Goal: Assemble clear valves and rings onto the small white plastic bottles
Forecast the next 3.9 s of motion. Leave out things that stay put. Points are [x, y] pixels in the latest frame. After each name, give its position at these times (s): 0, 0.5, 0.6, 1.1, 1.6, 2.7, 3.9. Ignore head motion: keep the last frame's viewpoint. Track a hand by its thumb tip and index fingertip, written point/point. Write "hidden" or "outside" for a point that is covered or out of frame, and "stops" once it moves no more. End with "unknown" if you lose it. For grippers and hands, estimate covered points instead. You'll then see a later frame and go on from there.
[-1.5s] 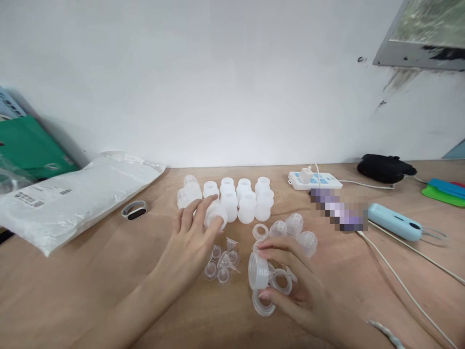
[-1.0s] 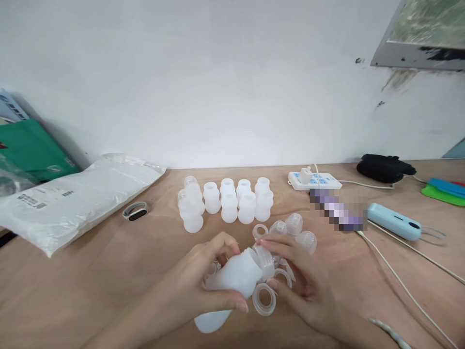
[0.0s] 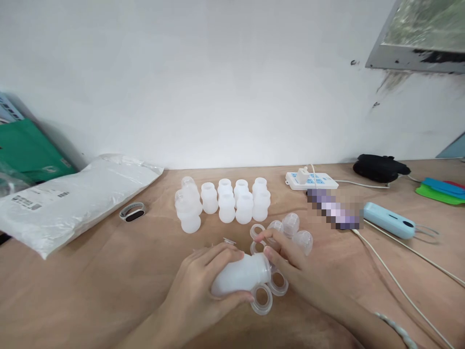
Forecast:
white plastic bottle: [237, 275] [233, 272] [234, 275] [232, 275] [237, 276] [224, 268] [208, 213]
screw ring with clear valve: [263, 268] [260, 264] [261, 266] [259, 267] [259, 269] [251, 257] [206, 197]
clear dome cap: [291, 224] [291, 224] [291, 224] [291, 224] [291, 224] [266, 254] [205, 191]
left hand: [253, 294]/[243, 260] [253, 290]/[243, 257] [252, 291]/[242, 257] [254, 294]/[240, 260] [245, 291]/[243, 267] [246, 280]/[233, 253] [151, 234]/[149, 227]
right hand: [264, 249]/[256, 242] [266, 260]/[255, 242] [266, 258]/[255, 252] [257, 272]/[255, 270] [260, 262]/[258, 265] [271, 258]/[262, 239] [207, 203]/[202, 190]

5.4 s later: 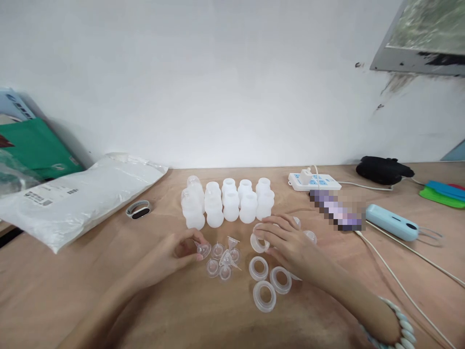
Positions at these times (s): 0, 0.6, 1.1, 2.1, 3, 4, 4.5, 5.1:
white plastic bottle: [212, 189] [212, 189] [212, 189] [212, 189] [212, 189] [229, 163] [245, 270] [243, 279]
translucent screw ring: [259, 241] [238, 274] [237, 269] [238, 286] [255, 269] [264, 256] [268, 242] [246, 269]
clear silicone valve: [203, 249] [229, 272] [242, 268] [249, 280] [266, 266] [275, 253] [279, 240] [248, 263]
left hand: [205, 252]/[205, 247] [236, 278]/[238, 259] [242, 281]/[243, 258] [241, 305]/[234, 281] [199, 176]/[207, 176] [213, 128]/[224, 133] [249, 276]/[262, 256] [261, 302]/[255, 275]
right hand: [269, 243]/[252, 238] [251, 283]/[237, 263] [253, 275]/[242, 271] [264, 266]/[267, 279] [254, 286]/[252, 254] [263, 268]/[263, 242] [266, 254]/[267, 227] [247, 284]/[244, 255]

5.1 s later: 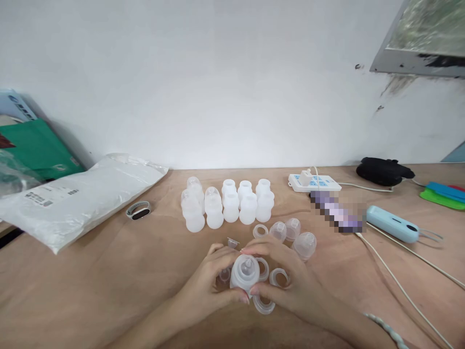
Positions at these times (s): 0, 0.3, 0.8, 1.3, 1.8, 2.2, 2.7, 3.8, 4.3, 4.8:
white plastic bottle: [242, 280] [241, 280] [242, 284] [232, 305] [234, 303] [237, 298] [235, 295] [234, 281] [233, 276] [229, 272]
translucent screw ring: [246, 270] [245, 271] [246, 275] [256, 281] [257, 290] [252, 285] [251, 286] [250, 278] [248, 270] [244, 263]
clear silicone valve: [247, 265] [246, 266] [248, 269] [266, 272] [268, 283] [264, 281] [264, 284] [263, 275] [261, 267] [256, 260]
clear dome cap: [278, 232] [278, 232] [278, 232] [278, 232] [278, 232] [278, 232] [278, 232] [278, 232] [272, 232] [267, 259]
left hand: [260, 304]/[254, 277] [258, 306]/[254, 272] [261, 315]/[254, 279] [259, 309]/[252, 299] [260, 323]/[251, 305] [243, 309]/[247, 295] [230, 293]/[242, 283] [225, 279]/[240, 261] [225, 277]/[235, 259] [229, 275]/[233, 259]
right hand: [247, 285]/[243, 257] [265, 263]/[260, 232] [255, 287]/[247, 248] [260, 292]/[251, 253] [255, 316]/[244, 275] [245, 311]/[254, 286] [250, 296]/[256, 280] [300, 207]/[302, 201] [283, 237]/[278, 219] [271, 272]/[266, 251]

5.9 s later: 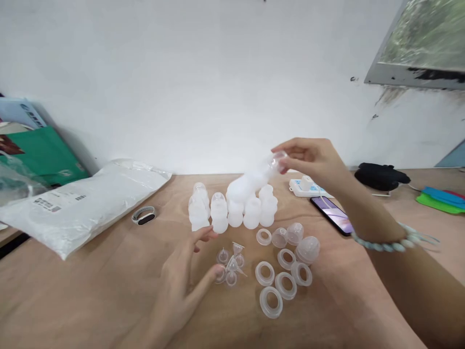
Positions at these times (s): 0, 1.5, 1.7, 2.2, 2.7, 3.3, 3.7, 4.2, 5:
white plastic bottle: [246, 186] [219, 195] stops
translucent screw ring: [270, 168] [218, 189] stops
translucent screw ring: [264, 237] [263, 237] [262, 240] [256, 258] [252, 261] [253, 273] [249, 280] [256, 278] [284, 251]
clear silicone valve: [222, 256] [224, 254] [223, 253] [234, 259] [249, 260] [257, 273] [259, 278] [267, 278] [294, 253]
clear dome cap: [280, 161] [218, 185] stops
left hand: [217, 258]/[212, 231] [224, 252]/[230, 252] [221, 248]/[227, 249] [244, 261]/[243, 252] [250, 262]/[245, 248] [259, 295]/[254, 258] [255, 299]/[246, 270] [260, 298]/[253, 270] [232, 218]/[239, 218]
right hand: [275, 161]/[271, 155] [271, 234]/[268, 241] [270, 237]/[265, 242] [259, 274]/[254, 246] [254, 269]/[248, 263] [265, 267]/[261, 276] [275, 271]/[270, 285] [255, 291]/[248, 261] [276, 259]/[278, 233]

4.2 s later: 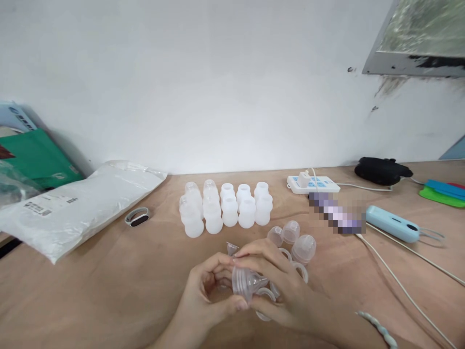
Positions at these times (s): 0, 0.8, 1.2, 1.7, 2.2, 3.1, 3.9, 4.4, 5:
white plastic bottle: [230, 212] [232, 212] [237, 265] [225, 296] [231, 291] [239, 275] [234, 259] [224, 259] [225, 267]
translucent screw ring: [242, 283] [268, 254] [264, 247] [256, 260] [253, 268] [260, 267] [252, 254] [239, 252] [243, 259]
clear silicone valve: [256, 282] [283, 256] [278, 248] [264, 255] [262, 260] [271, 260] [262, 250] [252, 248] [256, 258]
clear dome cap: [275, 236] [275, 236] [275, 236] [275, 236] [275, 236] [275, 236] [275, 236] [267, 217] [258, 258]
left hand: [246, 304]/[243, 272] [223, 219]/[232, 218] [239, 240]/[247, 243] [242, 256]/[243, 248] [257, 284]/[238, 253] [255, 304]/[247, 261] [226, 260]/[234, 248] [218, 262]/[225, 250] [223, 267]/[230, 252]
right hand: [243, 296]/[235, 264] [265, 261]/[266, 234] [259, 260]/[259, 231] [254, 280]/[244, 251] [250, 270]/[249, 258] [257, 264]/[259, 266] [263, 244]/[256, 228] [277, 222]/[268, 216] [256, 264]/[248, 244]

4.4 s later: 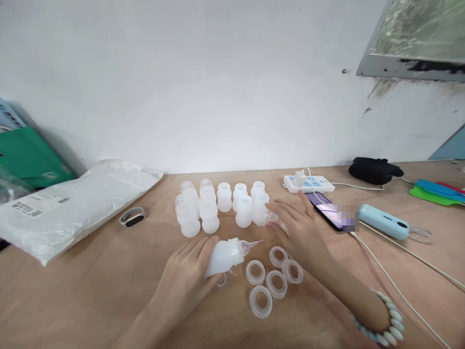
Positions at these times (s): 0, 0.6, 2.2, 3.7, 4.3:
white plastic bottle: [220, 258] [221, 266] [223, 214] stops
translucent screw ring: [235, 251] [239, 258] [224, 201] stops
translucent screw ring: [255, 272] [255, 272] [255, 272] [232, 274] [230, 282]
clear silicone valve: [248, 246] [252, 256] hidden hidden hidden
clear dome cap: [263, 215] [253, 255] [224, 196] stops
right hand: [272, 221]/[264, 215] [251, 262]/[244, 243] [253, 235]/[244, 235] [243, 268]/[232, 277] [251, 275]/[243, 285]

